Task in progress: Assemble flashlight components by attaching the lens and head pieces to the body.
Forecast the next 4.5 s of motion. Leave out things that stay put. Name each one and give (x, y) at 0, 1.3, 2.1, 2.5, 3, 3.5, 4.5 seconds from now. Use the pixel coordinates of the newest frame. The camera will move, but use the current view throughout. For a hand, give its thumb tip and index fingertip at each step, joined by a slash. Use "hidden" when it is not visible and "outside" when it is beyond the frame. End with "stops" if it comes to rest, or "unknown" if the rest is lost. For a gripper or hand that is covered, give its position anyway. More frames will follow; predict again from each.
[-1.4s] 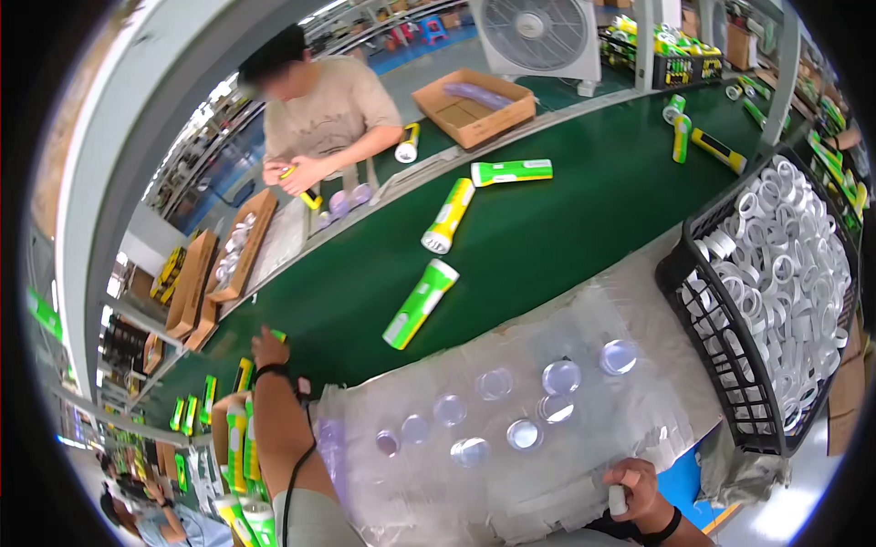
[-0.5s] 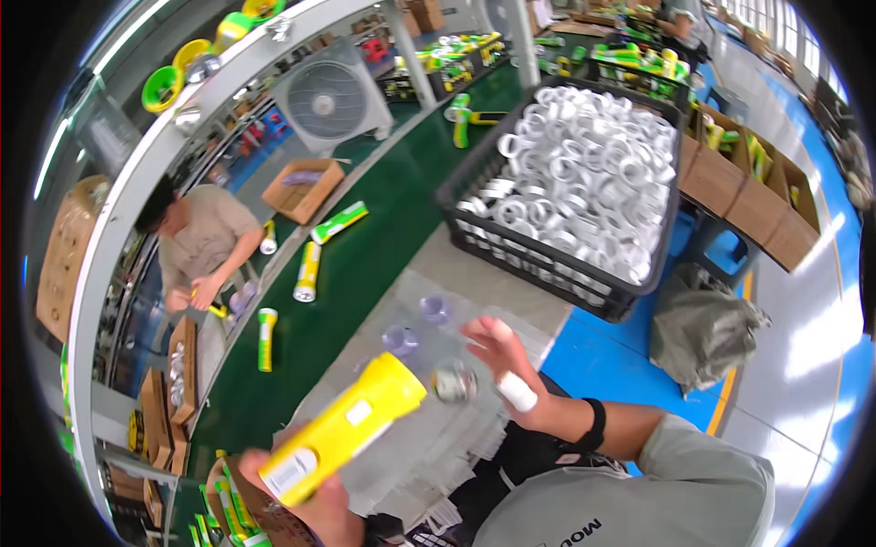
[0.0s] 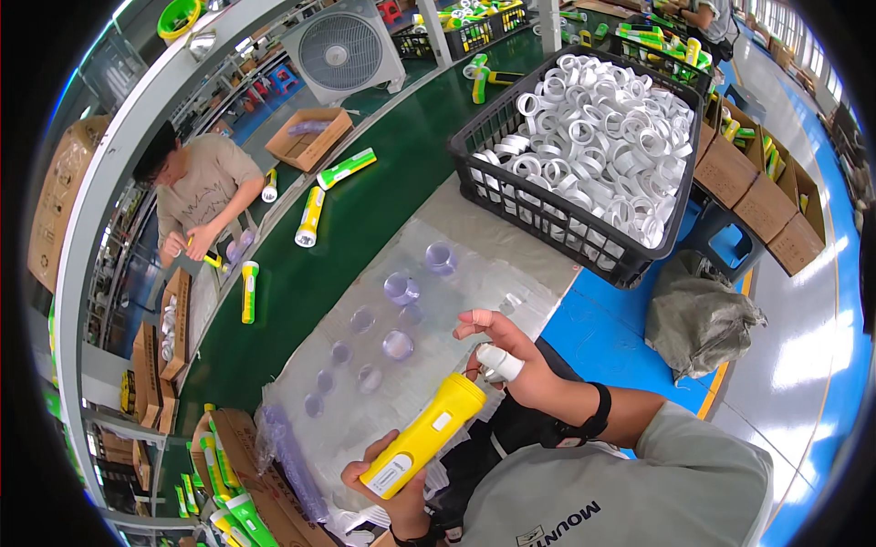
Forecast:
yellow flashlight with green solar-panel side: (423, 438) (395, 431) (413, 433) (403, 436) (413, 430) (399, 426) (404, 428)
clear round lens: hidden (415, 315) (408, 432) (405, 436) (414, 431) (380, 431) (404, 428)
left hand: (427, 466)/(363, 462) (408, 445)/(386, 409) (441, 451)/(400, 403) (438, 450)/(388, 414) (445, 441)/(393, 413) (400, 453)/(374, 412) (434, 449)/(375, 408)
right hand: (478, 348)/(457, 315) (423, 324)/(420, 311) (409, 435)/(362, 376) (398, 424)/(379, 376) (405, 409)/(383, 379) (647, 200)/(620, 190) (481, 341)/(450, 320)

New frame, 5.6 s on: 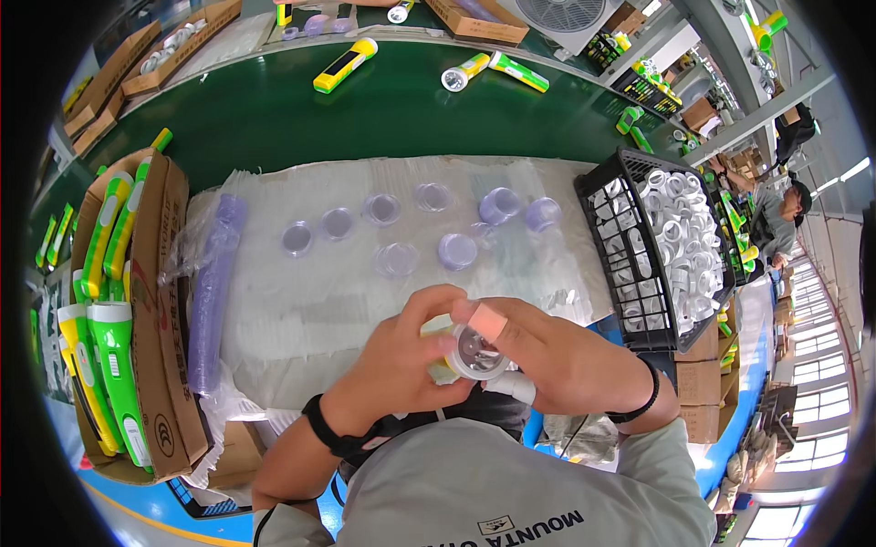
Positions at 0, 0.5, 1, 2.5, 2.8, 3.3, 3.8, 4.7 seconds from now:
yellow flashlight with green solar-panel side: (468, 353) (473, 353) (486, 334) (482, 347) (492, 349) (489, 358) (490, 354) (525, 379)
white head ring: (480, 350) (485, 352) (502, 330) (493, 345) (501, 345) (499, 357) (496, 350) (564, 366)
clear round lens: (480, 350) (490, 341) (500, 332) hidden hidden (500, 360) (498, 352) (569, 363)
left hand: (474, 378)/(472, 321) (457, 377)/(483, 344) (464, 376)/(500, 344) (463, 372)/(490, 348) (469, 377)/(495, 357) (463, 385)/(492, 359) (470, 377)/(496, 347) (495, 418)/(497, 337)
right hand: (527, 373)/(463, 307) (512, 349)/(459, 308) (509, 355)/(492, 302) (481, 364)/(495, 326) (497, 350)/(492, 321) (494, 346)/(484, 306) (495, 339)/(476, 310) (545, 396)/(535, 331)

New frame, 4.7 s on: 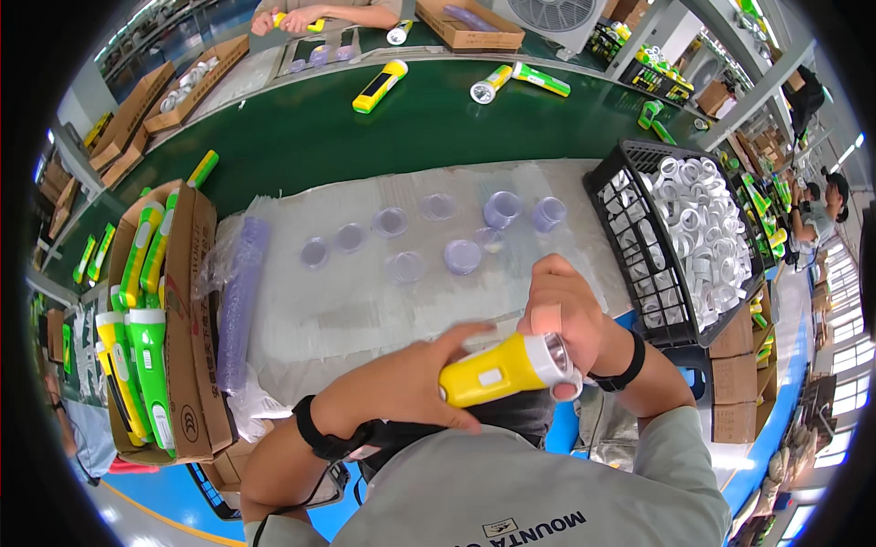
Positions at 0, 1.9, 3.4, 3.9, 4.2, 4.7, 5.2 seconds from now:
yellow flashlight with green solar-panel side: (504, 371) (442, 105) (456, 125) stops
green flashlight with yellow solar-panel side: (203, 170) (203, 170) (482, 322) (470, 335) (461, 323) (481, 317) (467, 337)
white head ring: (550, 358) (467, 91) (493, 115) stops
left hand: (487, 413)/(489, 333) (396, 164)/(383, 134) (409, 361)/(342, 279) (414, 366)/(395, 314) (377, 339)/(391, 304) (458, 343)/(441, 301) (458, 368)/(450, 309)
right hand: (528, 389)/(518, 324) (527, 326)/(532, 282) (583, 299)/(530, 267) (585, 312)/(581, 278) (482, 392)/(540, 302) (470, 366)/(509, 259) (449, 344)/(438, 271)

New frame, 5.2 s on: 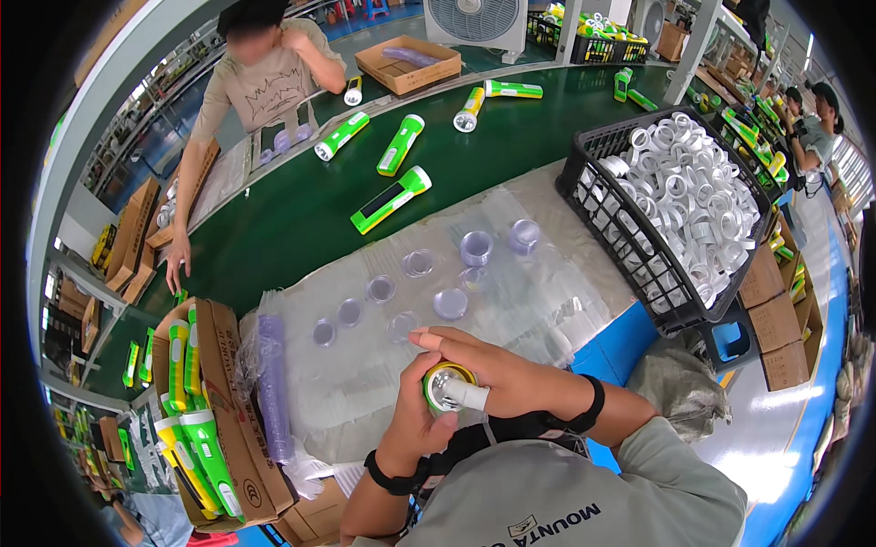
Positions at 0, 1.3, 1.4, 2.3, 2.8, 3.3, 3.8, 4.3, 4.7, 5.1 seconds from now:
green flashlight with yellow solar-panel side: (448, 388) (416, 384) (415, 387) (446, 387) (445, 386) (443, 391) (413, 380) (415, 374) (404, 380) (420, 386)
clear round lens: hidden (488, 292) (492, 291) (442, 381) (443, 382) (439, 384) (425, 375) (418, 370) (403, 378) (420, 381)
left hand: (457, 410)/(439, 361) (444, 403)/(401, 358) (443, 402)/(401, 359) (422, 388)/(420, 347) (427, 402)/(420, 356) (468, 417)/(422, 356) (448, 399)/(404, 349) (449, 392)/(431, 354) (429, 403)/(382, 348) (454, 403)/(401, 358)
right hand: (445, 392)/(417, 334) (493, 313)/(487, 285) (495, 315)/(491, 287) (453, 372)/(469, 364) (444, 372)/(445, 353) (425, 384)/(406, 335) (423, 370)/(407, 324) (714, 268)/(699, 255) (688, 271)/(694, 258) (633, 322)/(593, 286)

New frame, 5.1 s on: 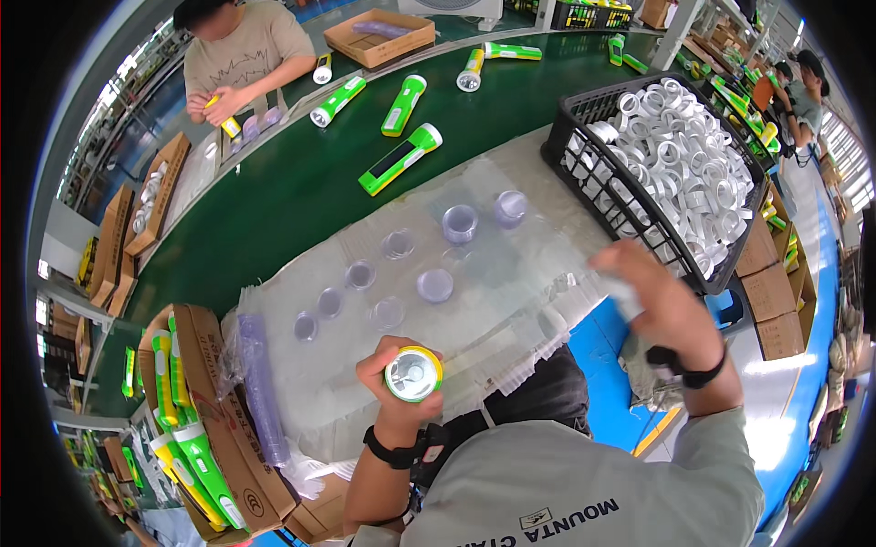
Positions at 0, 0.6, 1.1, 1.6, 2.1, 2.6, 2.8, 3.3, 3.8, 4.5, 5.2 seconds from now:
green flashlight with yellow solar-panel side: (413, 375) (435, 371) (432, 376) (438, 355) (442, 354) (443, 353) (446, 353) (442, 366) (461, 394) (499, 409) (504, 413)
white head ring: hidden (513, 296) (417, 381) (437, 354) (435, 359) (428, 364) (442, 356) (430, 376) (479, 388) (511, 395) (526, 399)
clear round lens: (412, 375) (437, 372) (434, 375) (440, 352) (445, 352) (446, 352) (446, 353) (448, 368) (494, 378) (523, 380) hidden
left hand: (450, 396)/(389, 350) (482, 380)/(397, 338) (485, 370)/(379, 341) (431, 386)/(444, 364) (444, 385)/(445, 359) (445, 384)/(448, 365) (440, 385)/(446, 365) (441, 387)/(447, 370) (469, 418)/(448, 357) (507, 449)/(495, 399) (525, 449)/(515, 413)
right hand: (638, 301)/(597, 263) (526, 322)/(513, 255) (485, 378)/(372, 341) (495, 368)/(454, 325) (463, 361)/(454, 332) (455, 360)/(419, 329) (492, 361)/(443, 331) (443, 371)/(423, 348) (473, 416)/(453, 365) (504, 418)/(485, 369) (527, 404)/(486, 389)

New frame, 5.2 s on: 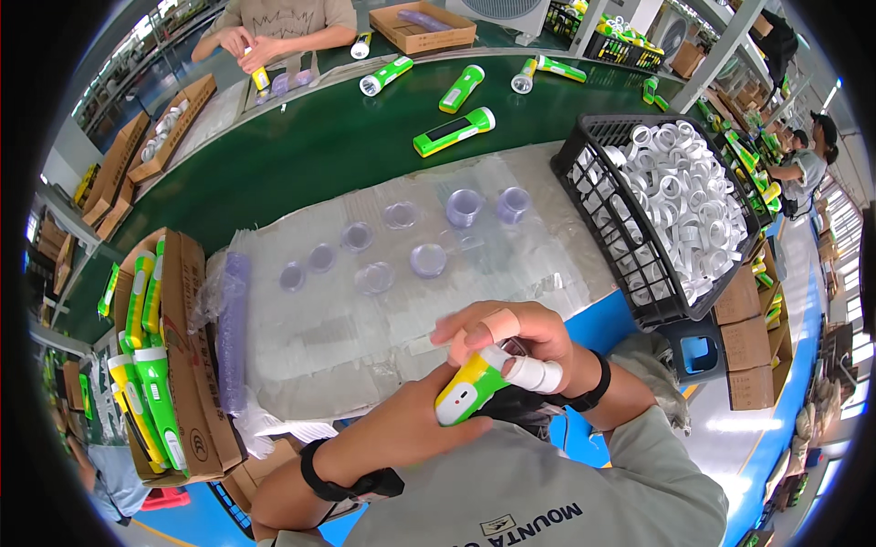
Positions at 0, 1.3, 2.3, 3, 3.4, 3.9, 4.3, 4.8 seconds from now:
green flashlight with yellow solar-panel side: (475, 384) (412, 132) (399, 156) stops
white head ring: (504, 360) (458, 107) (438, 149) stops
clear round lens: (374, 278) (374, 278) (376, 283) (321, 332) (287, 364) (291, 354) (309, 347) (303, 360)
clear round lens: (292, 276) (292, 276) (292, 276) (292, 276) (296, 281) (298, 285) (302, 341) (299, 356)
left hand: (490, 427)/(484, 393) (384, 156)/(393, 127) (340, 337)/(338, 317) (271, 334)/(297, 321) (257, 344)/(281, 337) (266, 336)/(284, 326) (275, 322)/(303, 308) (268, 339)/(296, 331)
right hand: (503, 367)/(465, 345) (488, 355)/(491, 330) (389, 284)/(378, 269) (306, 353)/(294, 344) (316, 295)/(293, 273) (313, 293)/(300, 274) (314, 336)/(276, 309) (319, 274)/(291, 256)

